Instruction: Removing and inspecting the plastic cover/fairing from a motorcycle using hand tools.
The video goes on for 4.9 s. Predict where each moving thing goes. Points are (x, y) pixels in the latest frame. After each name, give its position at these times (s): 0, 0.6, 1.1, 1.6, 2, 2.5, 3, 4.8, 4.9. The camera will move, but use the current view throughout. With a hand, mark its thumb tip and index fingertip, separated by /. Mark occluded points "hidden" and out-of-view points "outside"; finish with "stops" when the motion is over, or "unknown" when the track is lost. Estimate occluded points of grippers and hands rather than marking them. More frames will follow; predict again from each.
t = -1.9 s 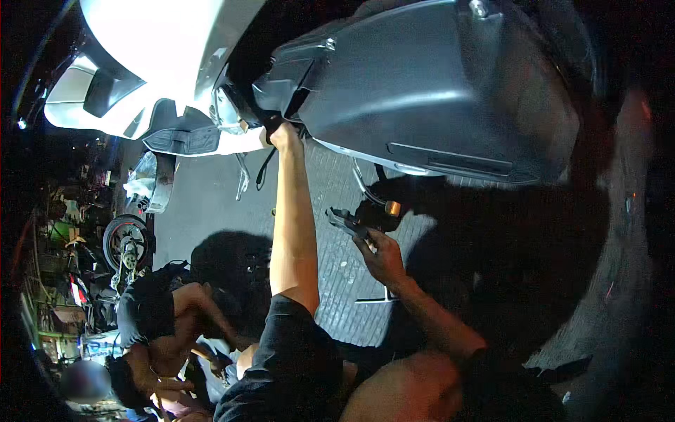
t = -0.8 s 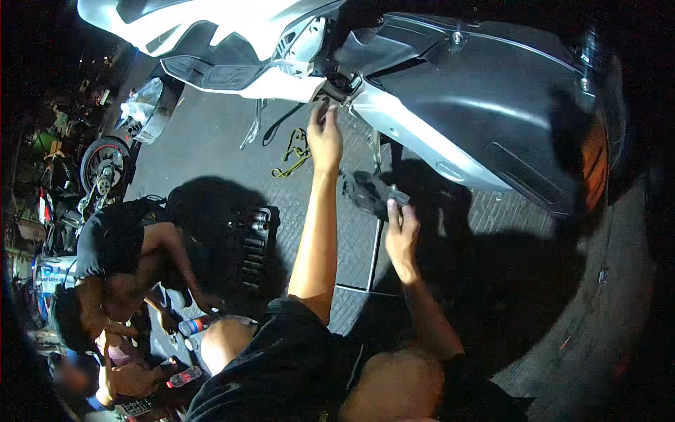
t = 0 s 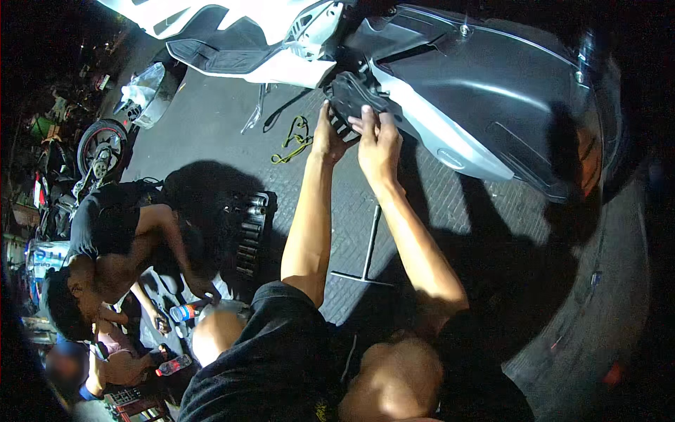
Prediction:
black plastic cover: (353, 100) (339, 109) (329, 121) (335, 117) (333, 110) (339, 102) (338, 103) (323, 95) (315, 95)
left hand: (325, 101)/(347, 99) (310, 91)/(333, 91) (304, 92)/(326, 88) (303, 95)/(328, 85) (299, 93)/(326, 86) (311, 90)/(327, 90) (287, 84)/(322, 84) (286, 84)/(324, 73) (278, 86)/(316, 72)
right hand: (365, 109)/(362, 117) (343, 133)/(353, 125) (344, 146)/(349, 137) (355, 136)/(361, 128) (355, 131)/(365, 124) (357, 123)/(361, 121) (353, 121)/(355, 120) (336, 108)/(347, 76) (333, 106)/(342, 79)

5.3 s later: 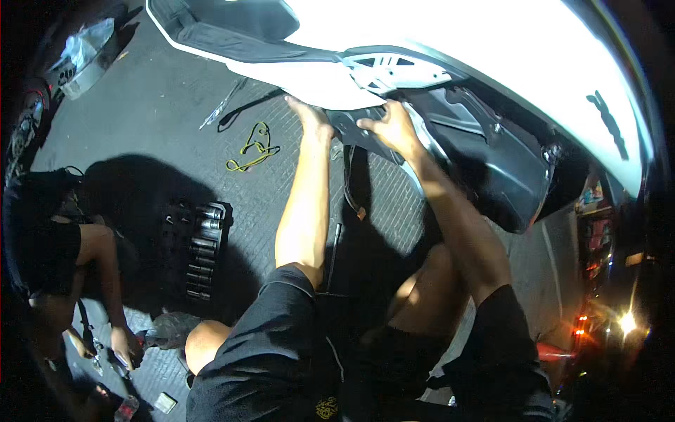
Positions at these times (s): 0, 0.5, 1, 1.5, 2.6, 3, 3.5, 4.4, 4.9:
black plastic cover: (359, 129) (360, 131) (359, 131) (359, 129) (356, 125) (353, 122) (355, 126) (341, 135) (342, 126)
left hand: (287, 96)/(312, 83) (291, 92)/(315, 78) (288, 87)/(309, 78) (295, 86)/(320, 86) (321, 105)/(341, 101) (316, 103)/(335, 95) (319, 107)/(332, 107) (307, 130)/(328, 127) (312, 120)/(345, 124)
right hand: (361, 124)/(376, 113) (366, 124)/(377, 116) (379, 145)/(392, 124) (383, 147)/(392, 138) (369, 129)/(382, 127) (371, 121)/(388, 120) (374, 139)/(391, 135) (363, 157)/(374, 140) (363, 130)/(367, 115)

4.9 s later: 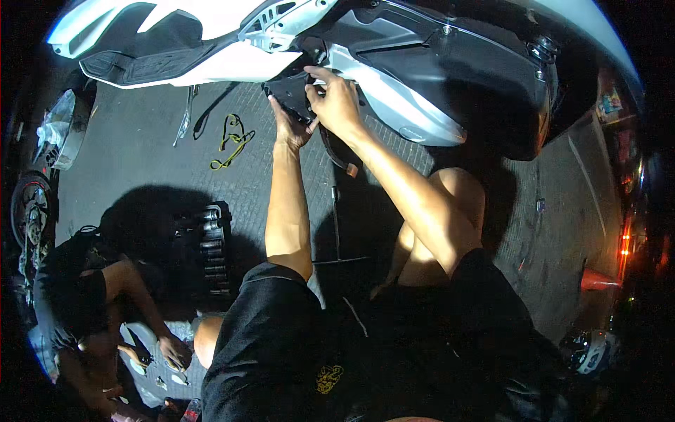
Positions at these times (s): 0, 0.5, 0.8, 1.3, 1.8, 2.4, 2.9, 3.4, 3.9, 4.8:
black plastic cover: (292, 93) (297, 89) (285, 92) (259, 92) (265, 105) (280, 110) (274, 103) (261, 113) (253, 108) (284, 96)
left hand: (266, 97)/(303, 87) (265, 95)/(300, 91) (260, 91)/(299, 93) (252, 99)/(255, 103) (226, 98)/(231, 100) (199, 85)/(248, 81) (246, 88)/(254, 85) (217, 84)/(239, 80) (215, 83)/(231, 70) (248, 72)/(269, 71)
right hand: (307, 90)/(307, 73) (299, 105)/(305, 83) (305, 113)/(311, 115) (299, 106)/(293, 100) (303, 124)/(296, 121) (308, 122)/(291, 116) (296, 114)/(281, 108) (297, 111)/(278, 102) (293, 109)/(269, 104) (292, 85)/(302, 65)

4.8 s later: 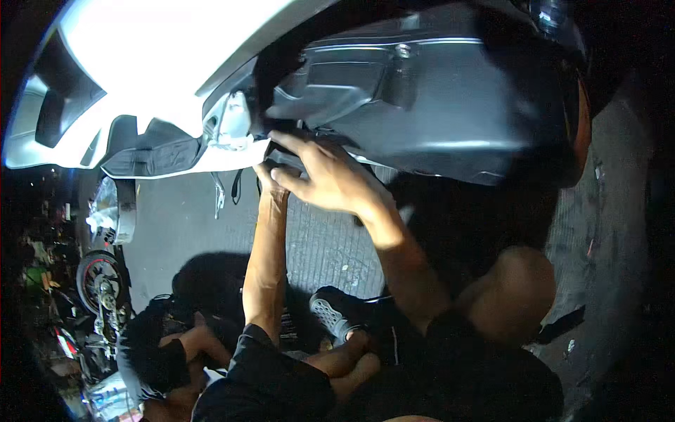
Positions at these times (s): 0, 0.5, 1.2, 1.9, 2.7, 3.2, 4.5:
black plastic cover: (287, 165) (316, 163) (311, 158) (308, 158) (312, 154) (303, 157) (264, 161)
left hand: (249, 145)/(271, 133) (253, 131)/(274, 119) (255, 134)/(272, 120) (253, 136)/(274, 121) (252, 135)/(268, 121) (250, 131)/(263, 119) (251, 147)/(267, 139)
right hand: (277, 172)/(285, 139) (285, 172)/(273, 144) (298, 164)/(283, 140) (296, 161)/(280, 133) (302, 161)/(278, 136) (301, 165)/(299, 140) (279, 167)/(282, 166)

